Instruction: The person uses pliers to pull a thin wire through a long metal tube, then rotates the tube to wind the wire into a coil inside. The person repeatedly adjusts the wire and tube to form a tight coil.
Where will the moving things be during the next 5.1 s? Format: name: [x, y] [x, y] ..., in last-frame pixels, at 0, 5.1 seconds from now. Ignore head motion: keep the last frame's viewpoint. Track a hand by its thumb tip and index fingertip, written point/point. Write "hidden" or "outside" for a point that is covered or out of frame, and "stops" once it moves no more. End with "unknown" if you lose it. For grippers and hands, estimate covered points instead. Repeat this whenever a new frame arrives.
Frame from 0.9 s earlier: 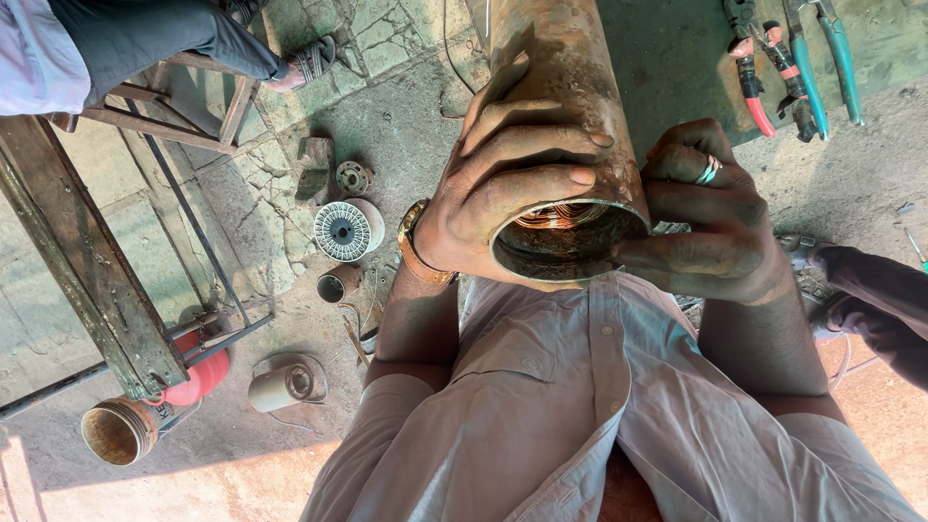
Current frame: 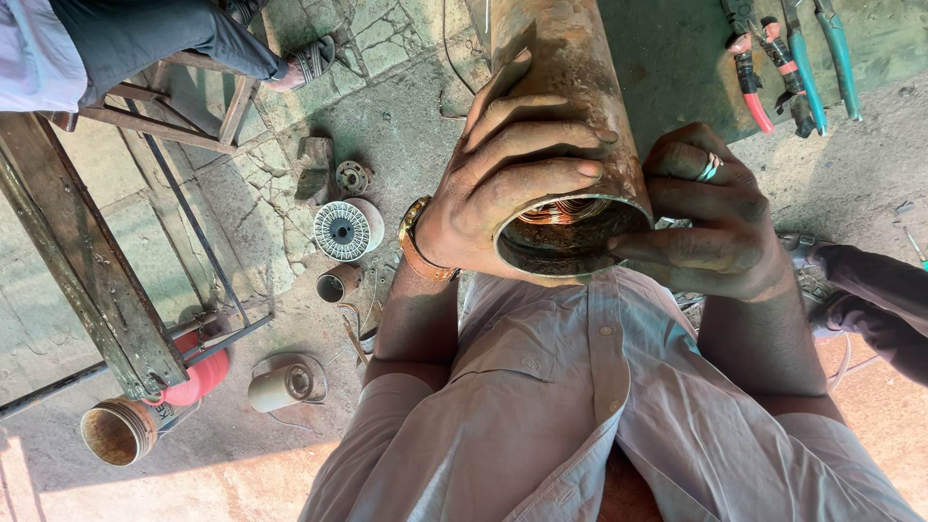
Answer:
right hand: [601, 271]/[613, 239] [608, 75]/outside

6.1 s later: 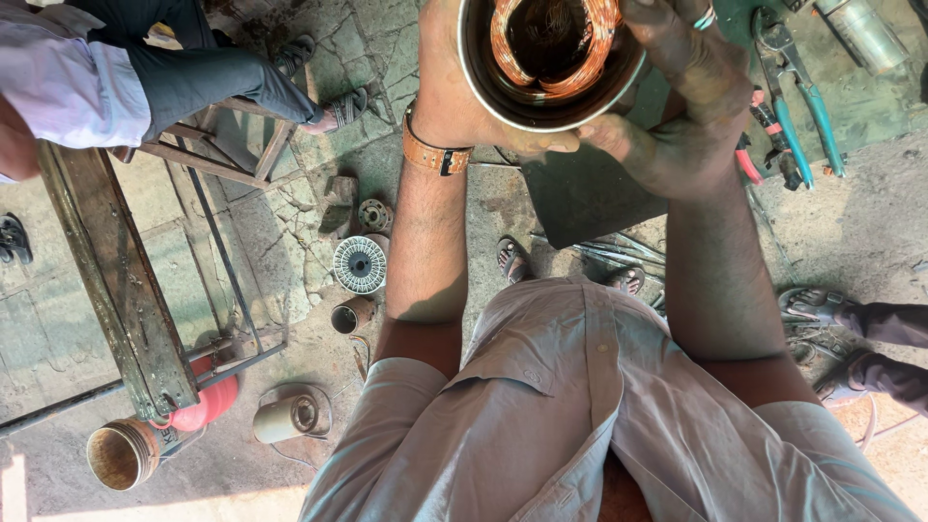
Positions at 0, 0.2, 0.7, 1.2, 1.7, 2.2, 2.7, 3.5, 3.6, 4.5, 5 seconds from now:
right hand: [574, 137]/[627, 3] [564, 143]/[626, 17] [550, 150]/[621, 15] [539, 150]/[622, 12] [545, 148]/[631, 11] [544, 153]/[626, 14] [541, 157]/[626, 21] [544, 167]/[616, 40] [541, 165]/[613, 38] [573, 166]/[642, 74] [699, 150]/[684, 138]

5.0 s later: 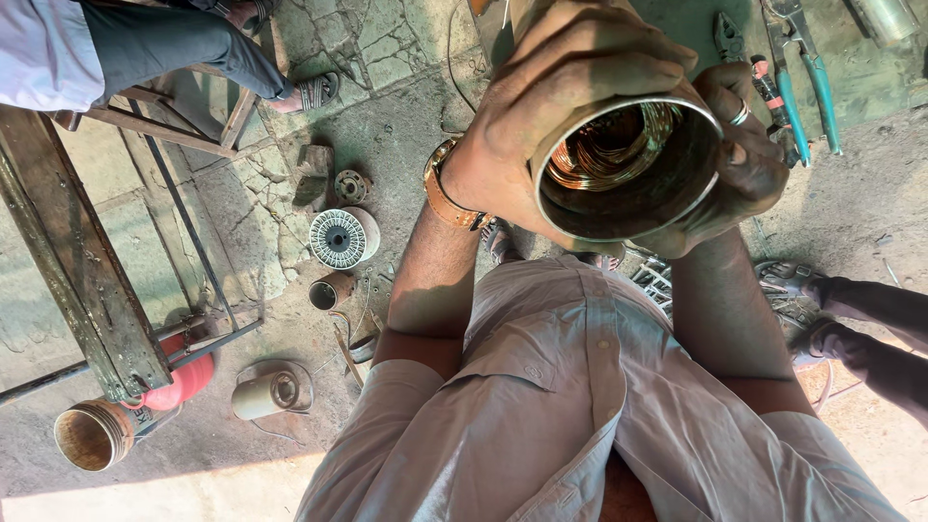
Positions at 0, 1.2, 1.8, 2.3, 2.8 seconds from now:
left hand: [634, 237]/[663, 71] [622, 242]/[640, 105] [642, 238]/[659, 92] [632, 239]/[652, 88] [582, 217]/[582, 12]
right hand: [710, 155]/[696, 142] [615, 220]/[697, 170] [630, 201]/[705, 170] [623, 205]/[711, 164] [559, 183]/[625, 127]

